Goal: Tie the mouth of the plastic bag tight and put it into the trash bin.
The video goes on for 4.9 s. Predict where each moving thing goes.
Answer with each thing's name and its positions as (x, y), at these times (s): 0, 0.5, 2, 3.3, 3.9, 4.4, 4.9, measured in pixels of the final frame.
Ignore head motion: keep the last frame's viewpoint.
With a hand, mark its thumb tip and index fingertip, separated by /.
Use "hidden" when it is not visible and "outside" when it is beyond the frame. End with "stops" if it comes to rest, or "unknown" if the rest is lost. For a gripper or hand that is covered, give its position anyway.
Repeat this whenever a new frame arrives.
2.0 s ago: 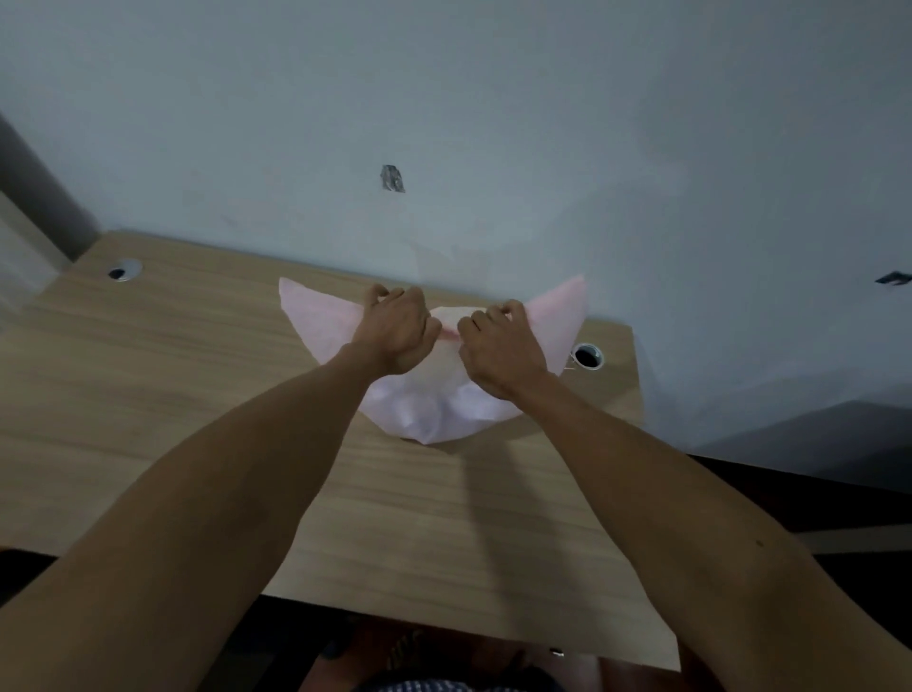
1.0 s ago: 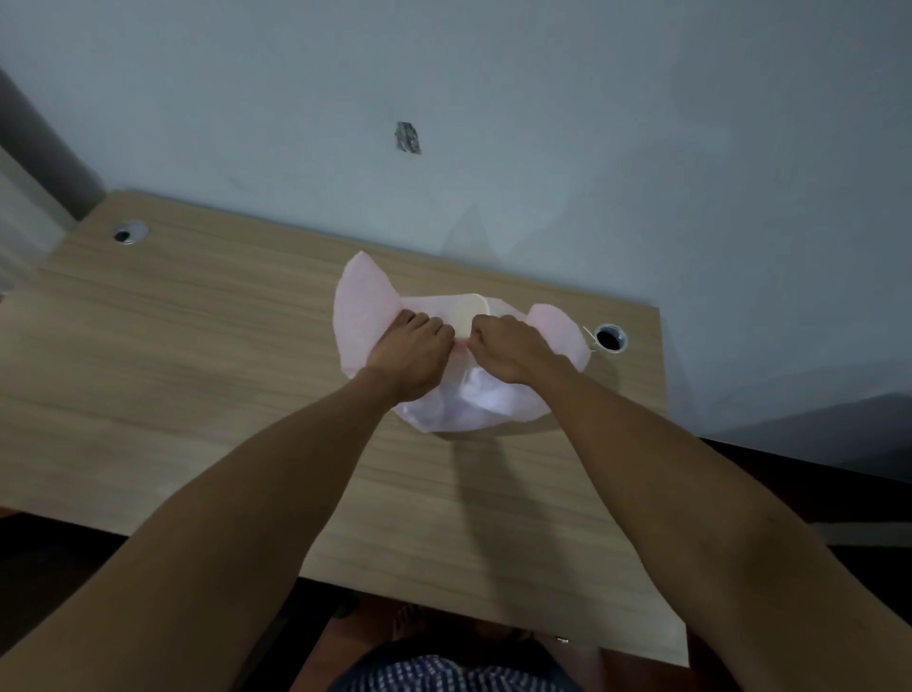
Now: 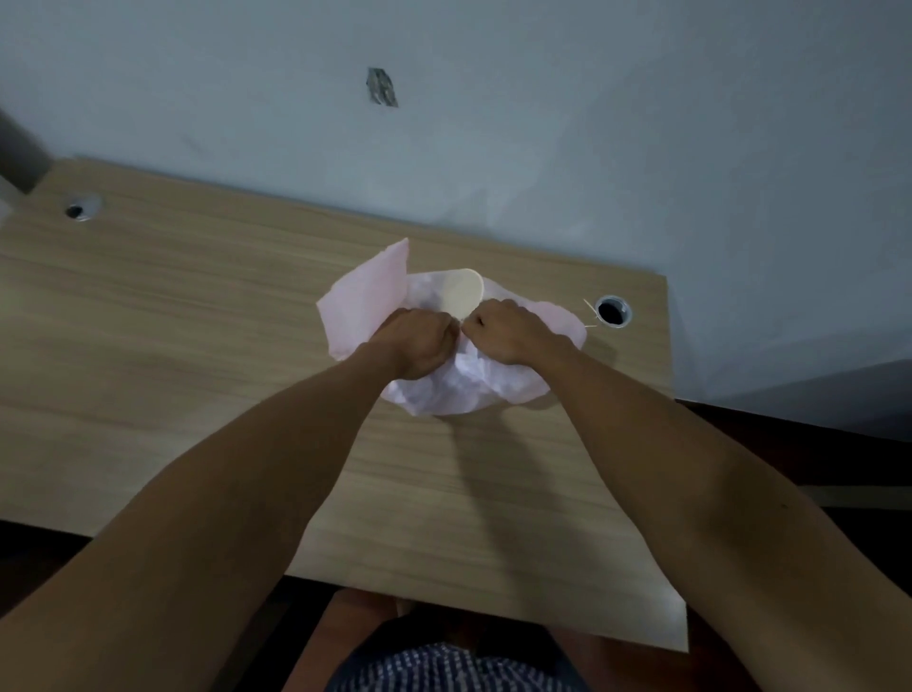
pink plastic bag of trash: (456, 347) (468, 341) (458, 337) (476, 364) (467, 384) stops
left hand: (454, 323)/(445, 340) (466, 322)/(452, 342) (427, 279)/(433, 239) (491, 282)/(495, 290) (476, 287)/(474, 289) (500, 330)/(474, 319) (461, 305)/(450, 325)
right hand: (466, 319)/(484, 347) (493, 301)/(492, 288) (492, 297)/(502, 258) (510, 277)/(513, 278) (471, 306)/(486, 285) (496, 284)/(507, 296) (488, 345)/(492, 295)

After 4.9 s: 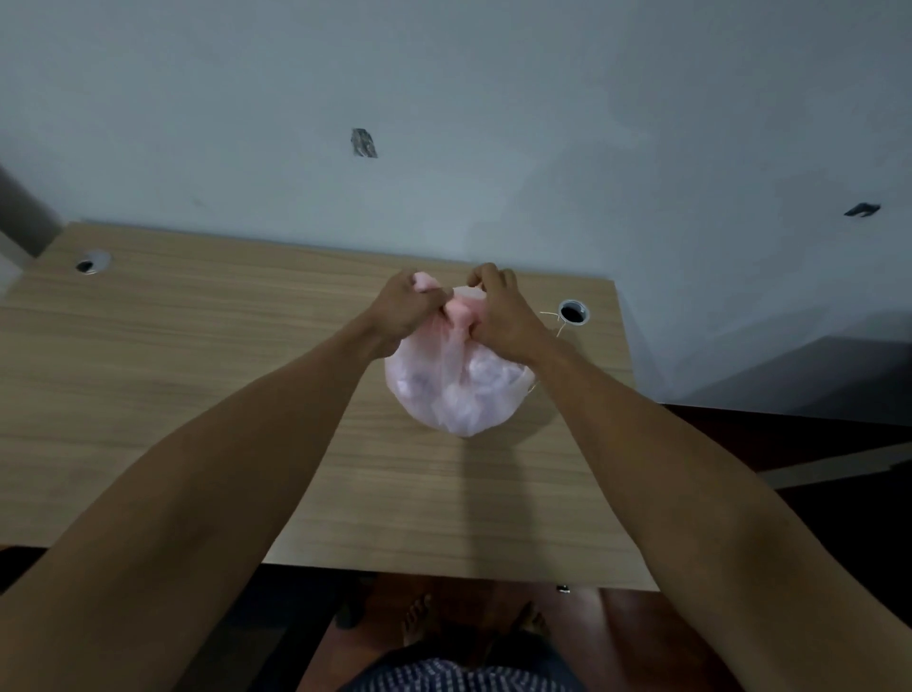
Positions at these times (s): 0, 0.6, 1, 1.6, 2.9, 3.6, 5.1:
pink plastic bag of trash: (457, 365) (443, 362) (430, 353) (464, 370) (464, 390) (447, 375) (428, 368)
left hand: (447, 296)/(439, 314) (426, 299)/(417, 315) (381, 312)/(370, 328) (457, 293)/(445, 278) (479, 339)/(456, 327) (443, 309)/(447, 319) (394, 327)/(387, 329)
right hand: (472, 331)/(470, 290) (480, 306)/(494, 320) (495, 329)/(492, 345) (488, 308)/(494, 292) (485, 303)/(484, 312) (489, 307)/(486, 323) (475, 335)/(493, 332)

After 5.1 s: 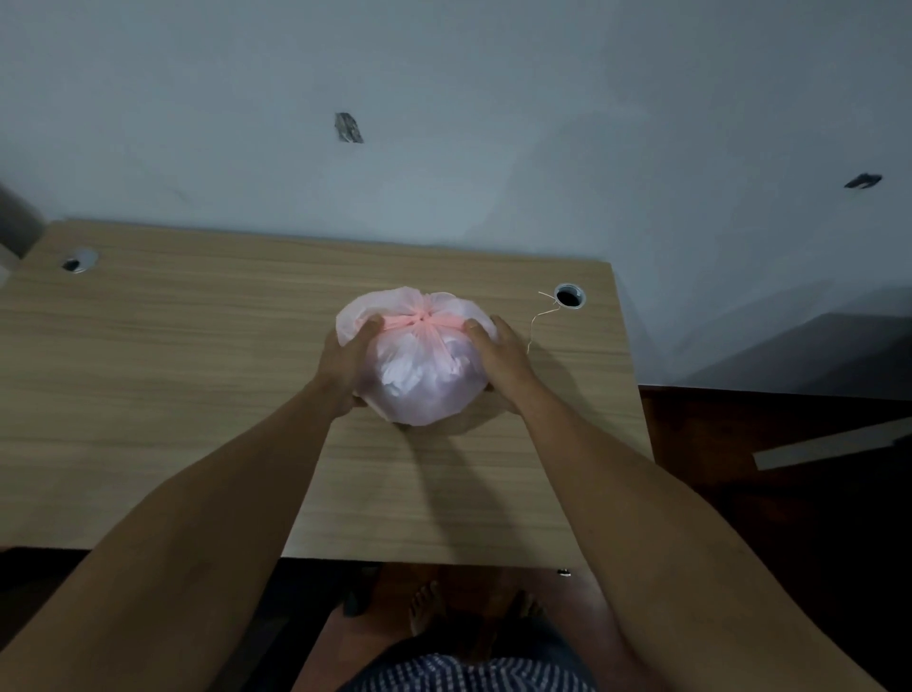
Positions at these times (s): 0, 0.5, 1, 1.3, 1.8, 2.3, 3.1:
pink plastic bag of trash: (420, 357) (374, 353) (25, 438) outside outside outside hidden
left hand: (384, 316)/(378, 318) (315, 312)/(309, 311) outside outside outside unknown
right hand: (467, 322)/(486, 318) (431, 310)/(440, 303) (102, 353)/(143, 344) outside outside outside unknown

